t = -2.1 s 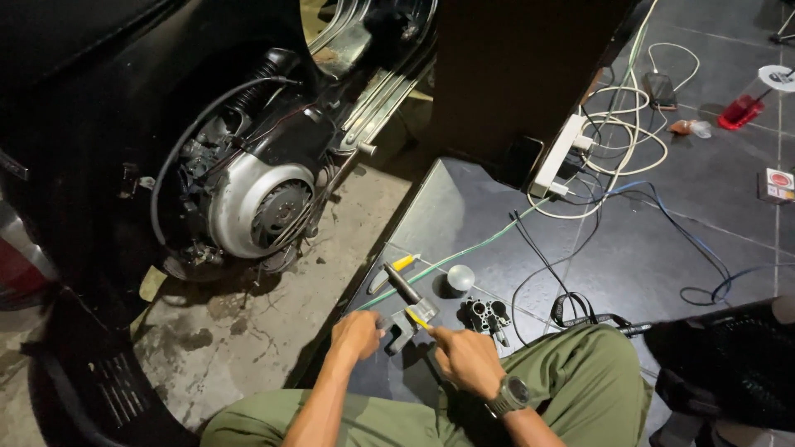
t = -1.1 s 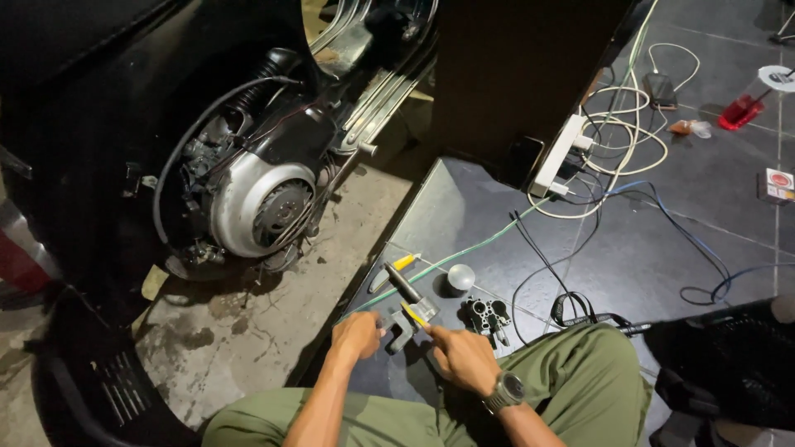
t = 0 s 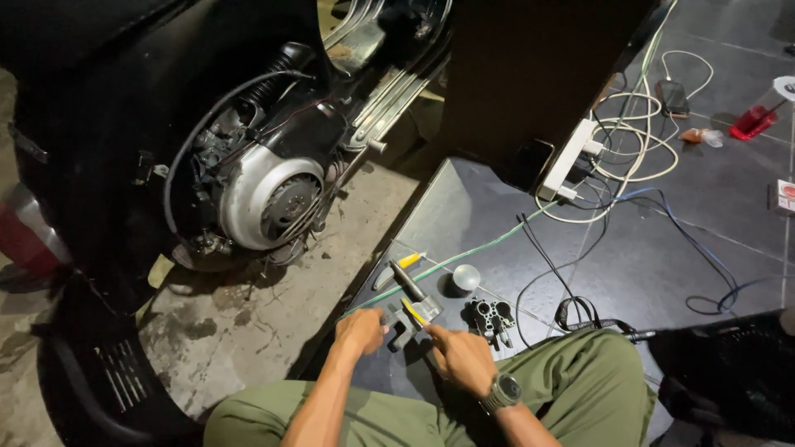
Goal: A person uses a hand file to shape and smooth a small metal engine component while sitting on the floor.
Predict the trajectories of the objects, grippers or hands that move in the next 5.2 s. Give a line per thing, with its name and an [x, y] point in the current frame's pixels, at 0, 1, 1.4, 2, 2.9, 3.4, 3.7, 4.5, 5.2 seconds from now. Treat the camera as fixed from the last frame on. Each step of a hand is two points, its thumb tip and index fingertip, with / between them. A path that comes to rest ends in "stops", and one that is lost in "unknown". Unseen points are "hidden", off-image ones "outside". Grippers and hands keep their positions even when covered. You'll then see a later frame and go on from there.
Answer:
left hand: [379, 330]/[378, 327] [379, 330]/[377, 326] [379, 330]/[378, 322] [378, 331]/[378, 323] [378, 331]/[378, 325] [377, 331]/[377, 325] [378, 331]/[378, 322] [386, 332]/[371, 319] [397, 351]/[374, 323]

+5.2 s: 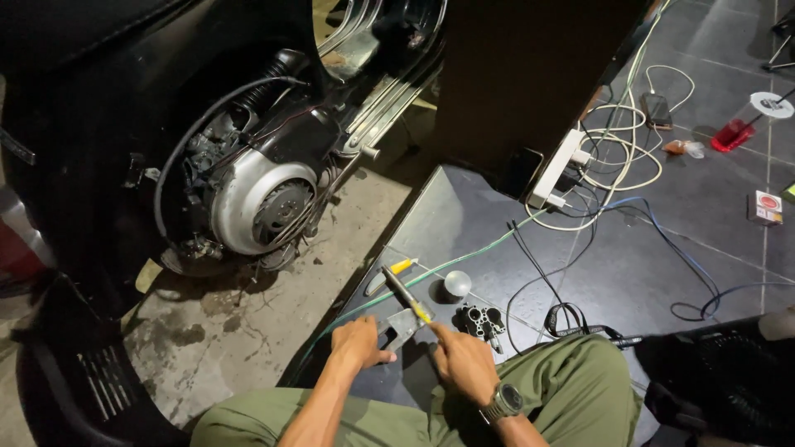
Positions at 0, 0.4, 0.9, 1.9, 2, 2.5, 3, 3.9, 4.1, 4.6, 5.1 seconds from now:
yellow hand file: [422, 314] [422, 318] [409, 331] [415, 329] [411, 331] [423, 318] [418, 324] [412, 331] [423, 321] [412, 336] [431, 319]
right hand: [440, 348]/[433, 325] [441, 345]/[437, 327] [429, 359]/[424, 340] [435, 350]/[431, 343] [432, 354]/[428, 344] [443, 345]/[441, 330] [437, 349]/[435, 339] [433, 356]/[431, 343] [442, 350]/[441, 337] [429, 356]/[430, 347] [445, 340]/[449, 334]

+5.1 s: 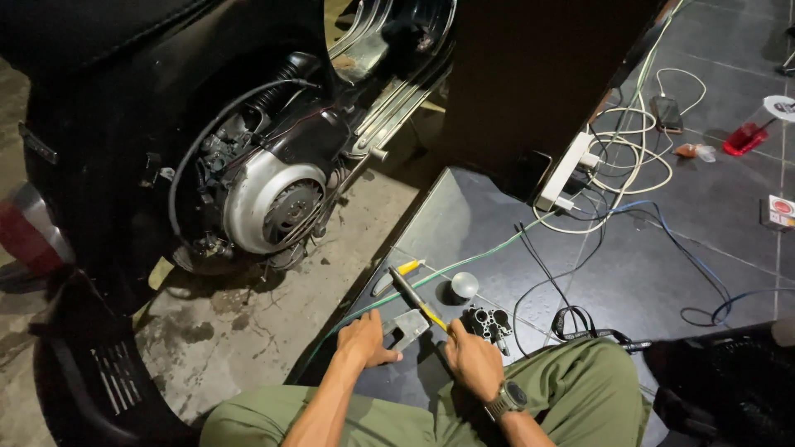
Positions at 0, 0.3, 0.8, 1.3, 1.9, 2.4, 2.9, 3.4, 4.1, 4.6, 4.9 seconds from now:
yellow hand file: [436, 319] [429, 322] [419, 335] [434, 322] [420, 330] [429, 323] [415, 332] [414, 331] [410, 331] stops
left hand: [396, 357]/[371, 324] [396, 356]/[372, 323] [396, 354]/[373, 325] [396, 355]/[373, 323] [396, 357]/[371, 324] [392, 359]/[365, 328] [391, 359]/[366, 340] [391, 361]/[370, 350] stops
right hand: [450, 340]/[454, 334] [444, 346]/[448, 339] [436, 359]/[438, 350] [449, 345]/[453, 335] [436, 353]/[439, 344] [447, 343]/[450, 332] [440, 353]/[436, 342] [446, 351]/[438, 335] [439, 349]/[432, 340] [437, 342]/[431, 333] [436, 349]/[427, 334]

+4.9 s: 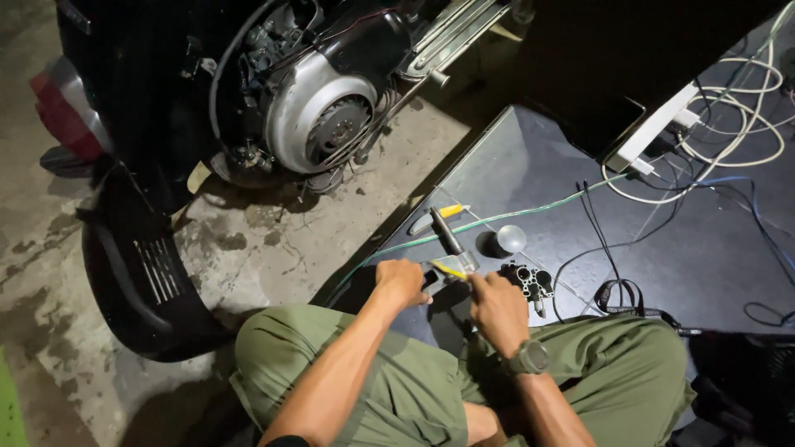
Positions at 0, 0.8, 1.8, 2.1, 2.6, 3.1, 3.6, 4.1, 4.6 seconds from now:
yellow hand file: [452, 271] [450, 272] [471, 274] [455, 275] [469, 275] [468, 273] [457, 271] stops
left hand: [426, 300]/[406, 286] [427, 300]/[405, 287] [426, 299]/[407, 262] stops
right hand: [479, 298]/[471, 281] [474, 297]/[471, 286] [494, 294]/[492, 289] [481, 294]/[476, 293] [494, 292]/[491, 288] [491, 291]/[488, 288] [479, 290]/[478, 287] [475, 292]/[474, 289] [477, 296]/[478, 295]

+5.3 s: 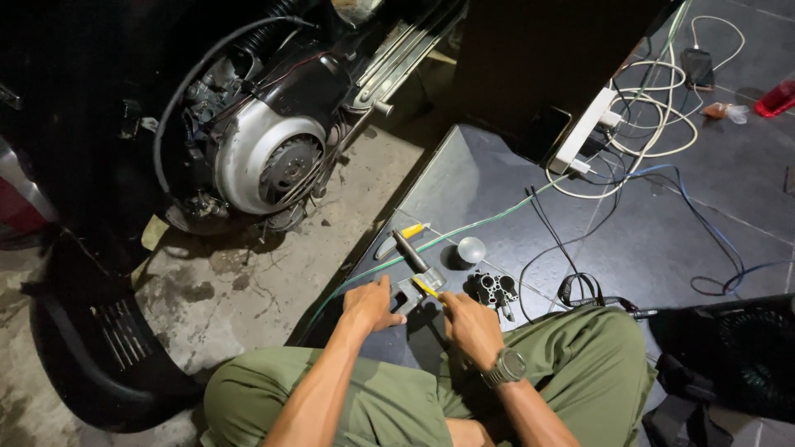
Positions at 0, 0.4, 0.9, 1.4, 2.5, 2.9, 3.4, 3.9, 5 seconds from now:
right hand: [448, 311]/[442, 302] [441, 317]/[442, 309] [436, 318]/[435, 307] [438, 324]/[439, 313] [436, 314]/[432, 294] [438, 313]/[430, 298] [443, 320]/[438, 301] stops

